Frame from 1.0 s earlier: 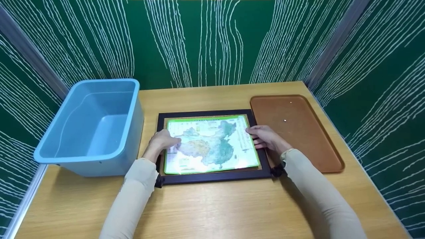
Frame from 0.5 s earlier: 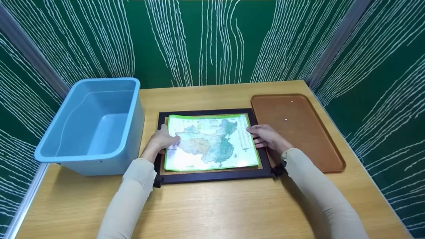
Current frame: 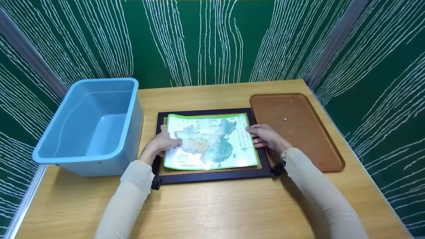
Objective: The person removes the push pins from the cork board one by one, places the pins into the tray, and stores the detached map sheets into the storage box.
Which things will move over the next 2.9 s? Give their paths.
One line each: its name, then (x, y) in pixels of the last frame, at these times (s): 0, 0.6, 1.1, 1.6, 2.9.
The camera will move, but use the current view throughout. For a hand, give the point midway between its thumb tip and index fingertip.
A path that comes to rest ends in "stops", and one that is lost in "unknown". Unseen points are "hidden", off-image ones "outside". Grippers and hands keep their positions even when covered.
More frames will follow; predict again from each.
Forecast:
green-bordered map sheet: (211, 142) (210, 143) (211, 142) (211, 139) (196, 111)
left hand: (181, 131) (181, 136) (182, 135) (182, 129) (161, 100)
right hand: (254, 129) (254, 129) (255, 130) (256, 128) (252, 101)

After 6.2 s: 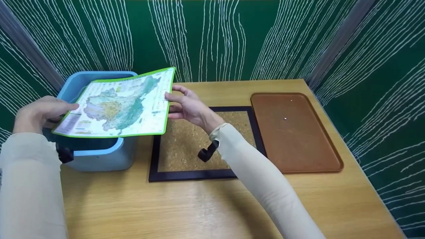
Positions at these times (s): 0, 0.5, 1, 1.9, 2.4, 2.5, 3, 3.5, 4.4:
green-bordered map sheet: (120, 106) (122, 107) (128, 107) (135, 108) (134, 109) (133, 109) (125, 111) (119, 112) (119, 112)
right hand: (175, 90) (175, 91) (175, 90) (167, 91) (163, 92) (162, 91) (155, 94) (153, 96) (152, 98)

